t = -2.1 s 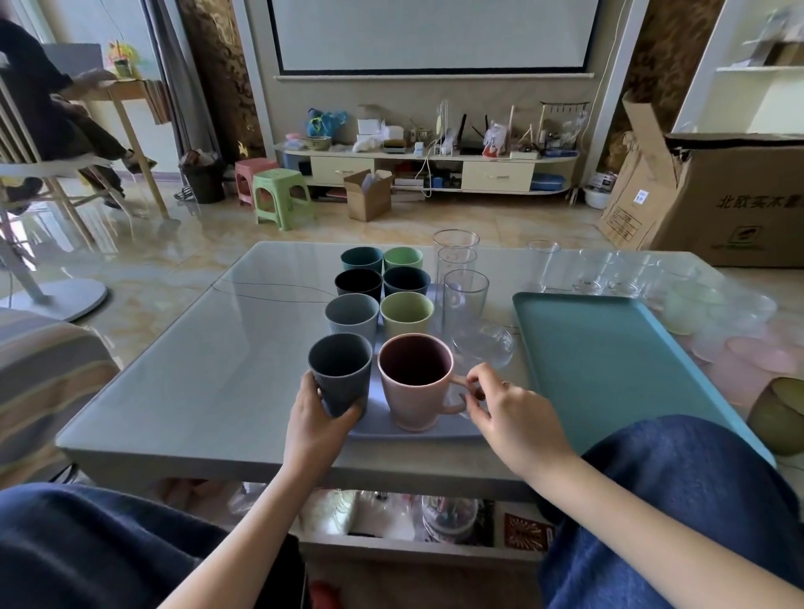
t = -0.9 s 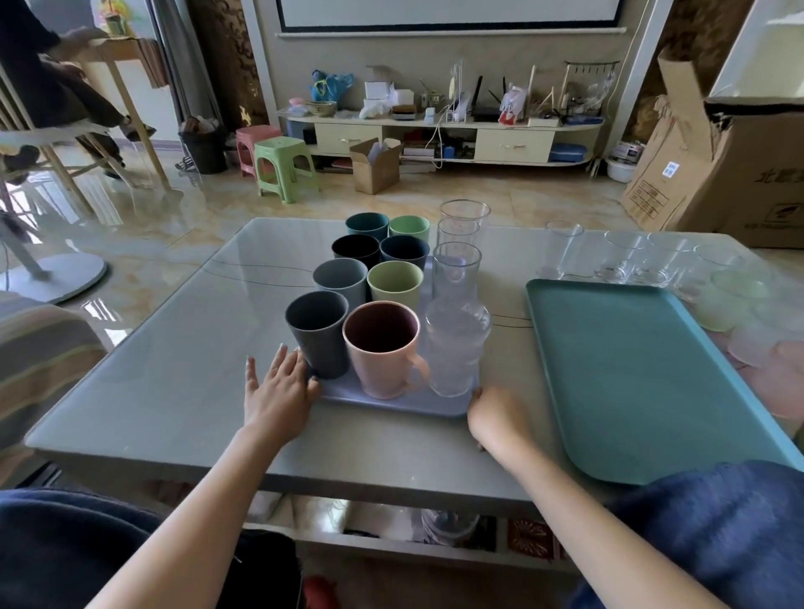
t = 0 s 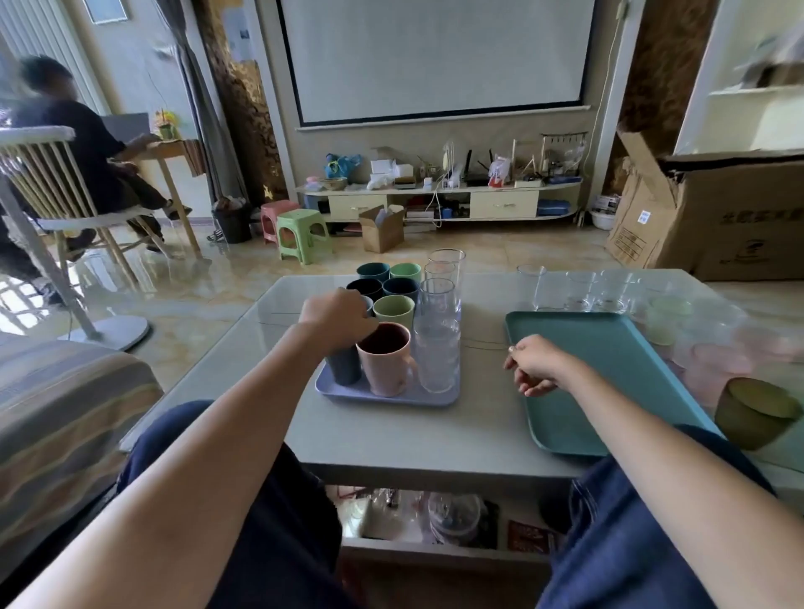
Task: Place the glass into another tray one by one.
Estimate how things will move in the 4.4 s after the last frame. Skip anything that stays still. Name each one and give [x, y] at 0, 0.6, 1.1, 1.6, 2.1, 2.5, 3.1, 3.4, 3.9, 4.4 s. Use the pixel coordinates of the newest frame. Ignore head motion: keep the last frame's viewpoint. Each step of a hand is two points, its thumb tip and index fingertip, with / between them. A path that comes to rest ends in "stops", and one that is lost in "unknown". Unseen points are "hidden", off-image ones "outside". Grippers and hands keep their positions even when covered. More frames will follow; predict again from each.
teal tray: [601, 377] [596, 380] [569, 377] stops
small clear glass: [529, 285] [529, 285] [529, 285] [529, 280] [514, 284] [513, 297] stops
small clear glass: [578, 291] [578, 291] [578, 291] [578, 291] [578, 291] [578, 291] [578, 289] [579, 283] [544, 335] [514, 328]
left hand: [370, 314]/[353, 328] [538, 372]/[531, 346] [494, 357]/[496, 335] [498, 353]/[494, 336] [499, 353]/[496, 336] [499, 352]/[496, 335] [499, 352]/[496, 335] [499, 351]/[496, 335] [495, 368]/[494, 344] [493, 367]/[495, 344]
right hand: [518, 356]/[509, 368] [597, 395]/[600, 371] [543, 403]/[544, 369] [527, 288]/[523, 272] [515, 282]/[515, 281] [511, 297]/[511, 296] [574, 292]/[579, 292] [587, 285]/[583, 288] [550, 335]/[547, 338] [524, 325]/[521, 330]

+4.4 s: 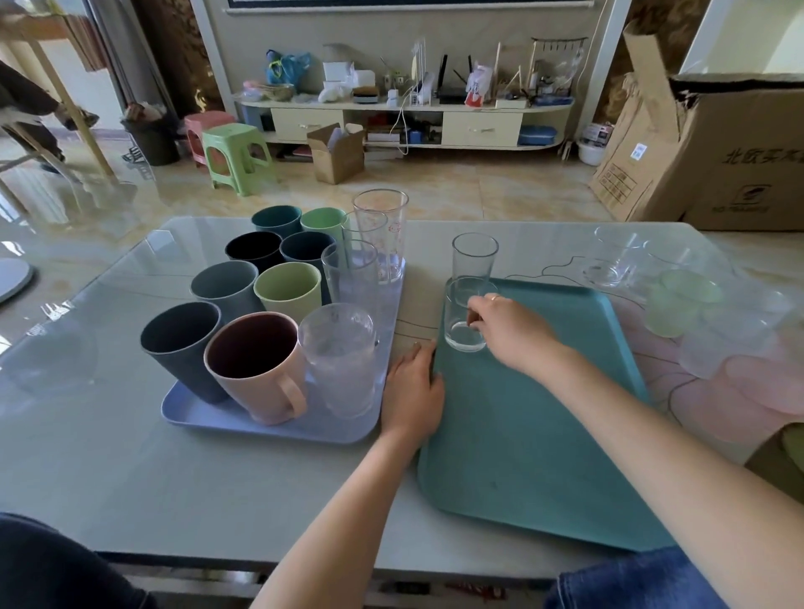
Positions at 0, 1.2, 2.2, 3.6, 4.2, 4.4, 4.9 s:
small clear glass: [612, 257] [603, 256] [461, 376] [469, 357] stops
small clear glass: [658, 267] [658, 267] [658, 267] [650, 251] [616, 237] [590, 282] [489, 429]
left hand: [433, 374]/[439, 339] [432, 376]/[443, 339] [433, 397]/[445, 367] [439, 390]/[442, 368] [440, 391]/[447, 358] [442, 388]/[451, 353] [427, 393]/[438, 363]
right hand: [482, 314]/[477, 319] [606, 256]/[608, 241] [474, 384]/[464, 387] [638, 256]/[649, 236] [622, 247]/[608, 212] [612, 281]/[598, 235] [497, 429]/[473, 378]

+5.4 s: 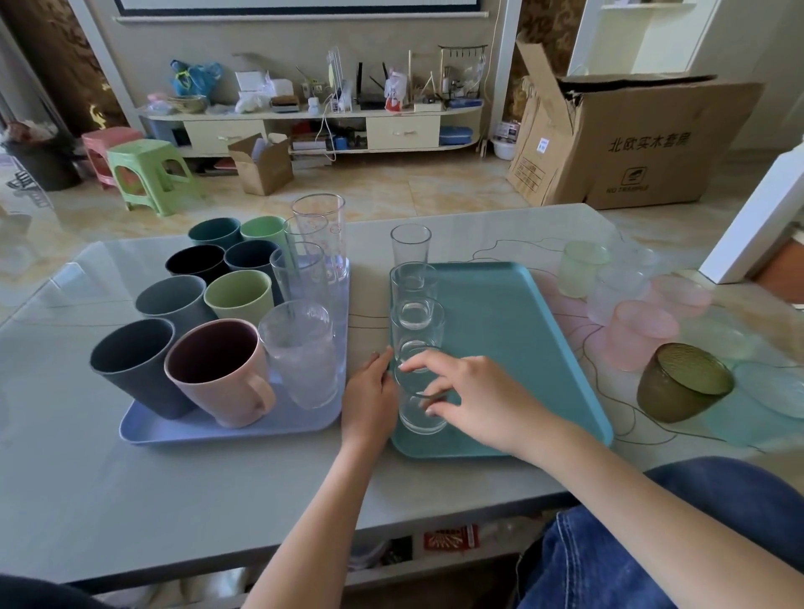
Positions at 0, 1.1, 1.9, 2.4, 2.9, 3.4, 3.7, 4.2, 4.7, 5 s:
small clear glass: [423, 394] [440, 388] stops
light green textured glass: [582, 269] [582, 269] [534, 240] [466, 259] stops
frosted white glass: [616, 295] [616, 295] [616, 295] [616, 295] [616, 295] [621, 288] [601, 289] [499, 279] [486, 292] [482, 285]
left hand: [385, 373]/[392, 347] [491, 249]/[523, 233] [518, 236]/[530, 242] [468, 259]/[465, 258] [466, 264]/[469, 254] [603, 300]/[607, 291] [586, 291]/[587, 297] [495, 277]/[492, 283] [482, 301]/[485, 284] [557, 294]/[582, 275]
right hand: [425, 406]/[397, 367] [546, 359]/[538, 352] [545, 378]/[534, 351] [541, 379]/[527, 360] [540, 378]/[527, 359] [538, 378]/[529, 356] [539, 370]/[529, 347] [543, 378]/[524, 353] [538, 374]/[528, 355] [587, 303]/[577, 305]

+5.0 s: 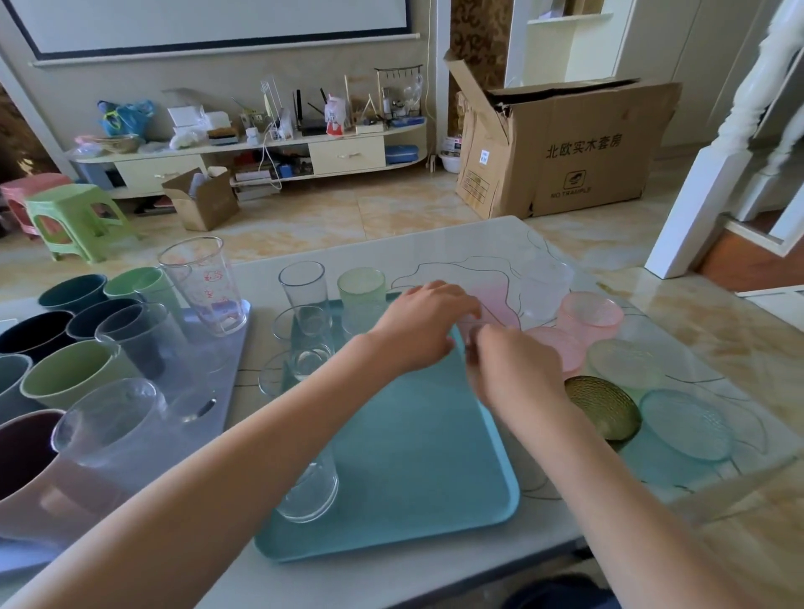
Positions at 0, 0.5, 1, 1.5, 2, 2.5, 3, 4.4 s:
pink textured glass: [555, 350] [518, 358] [385, 378] stops
dark olive textured glass: [603, 412] [603, 412] [603, 412] [603, 412] [605, 422] [501, 428] [388, 451] [383, 459]
light blue textured glass: [678, 436] [678, 436] [678, 436] [678, 436] [681, 437] [649, 432] [587, 413] [439, 287]
left hand: [450, 332]/[477, 307] [510, 365]/[507, 356] [381, 388]/[372, 373] [364, 391]/[365, 371] [599, 462]/[625, 405] [480, 455]/[508, 459] [381, 477]/[395, 463] [425, 286]/[426, 285]
right hand: [479, 342]/[474, 342] [527, 358]/[523, 362] [406, 384]/[396, 393] [386, 395]/[378, 371] [685, 435]/[664, 419] [691, 471]/[657, 468] [603, 448]/[599, 454] [475, 419]/[476, 376]

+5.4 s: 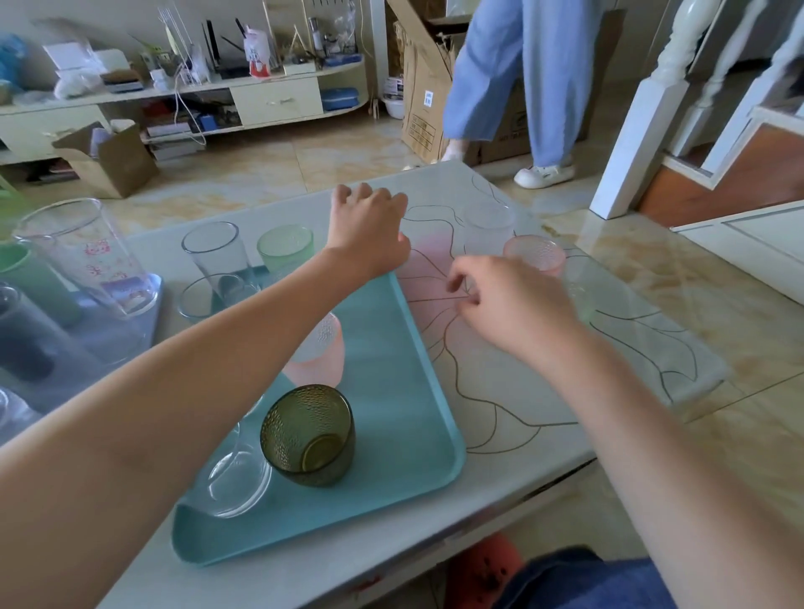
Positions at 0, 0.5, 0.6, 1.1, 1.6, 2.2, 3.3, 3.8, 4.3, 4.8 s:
frosted white glass: [486, 231] [491, 239] [489, 237] [436, 208] [377, 281] stops
light green textured glass: [574, 299] [552, 306] [551, 305] [538, 321] [449, 340] [413, 330] [385, 342] stops
pink textured glass: [534, 259] [534, 259] [534, 259] [534, 259] [534, 259] [534, 259] [534, 259] [517, 292] [427, 382] [466, 373]
left hand: [397, 231]/[394, 211] [460, 243]/[474, 214] [467, 244]/[474, 220] [427, 200]/[421, 191] [374, 279]/[368, 272] [325, 266]/[339, 247] [480, 261]/[501, 238] [510, 281]/[513, 267] [286, 356]/[319, 337] [156, 472]/[170, 411]
right hand: [459, 291]/[448, 285] [543, 313]/[544, 292] [544, 316]/[543, 300] [550, 314]/[537, 317] [465, 324]/[451, 329] [441, 328]/[429, 340] [522, 271]/[514, 249] [529, 280]/[522, 291] [446, 406]/[434, 408] [466, 350]/[460, 359]

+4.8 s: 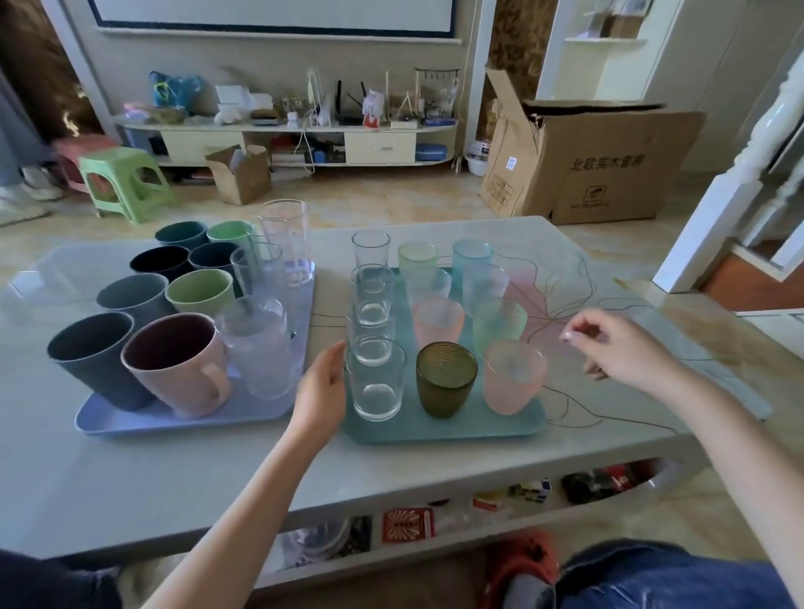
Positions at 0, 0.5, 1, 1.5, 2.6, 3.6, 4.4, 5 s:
teal tray: [437, 352] [437, 352] [482, 335] stops
small clear glass: [371, 256] [371, 256] [371, 256] [371, 256] [448, 238] stops
light blue textured glass: [472, 260] [472, 260] [472, 260] [472, 260] [518, 251] [522, 253] [526, 262] [526, 262]
left hand: [333, 378]/[342, 343] [354, 373]/[361, 332] [392, 326]/[383, 307] [397, 232]/[409, 233] [421, 233]/[438, 237] [445, 222]/[463, 244] [404, 230]/[419, 244] [386, 319]/[371, 306]
right hand: [563, 335]/[558, 340] [521, 376]/[531, 395] [580, 345]/[580, 373] [588, 249]/[563, 258] [547, 238]/[512, 249] [527, 217]/[497, 237] [587, 236]/[546, 250] [589, 364]/[620, 359]

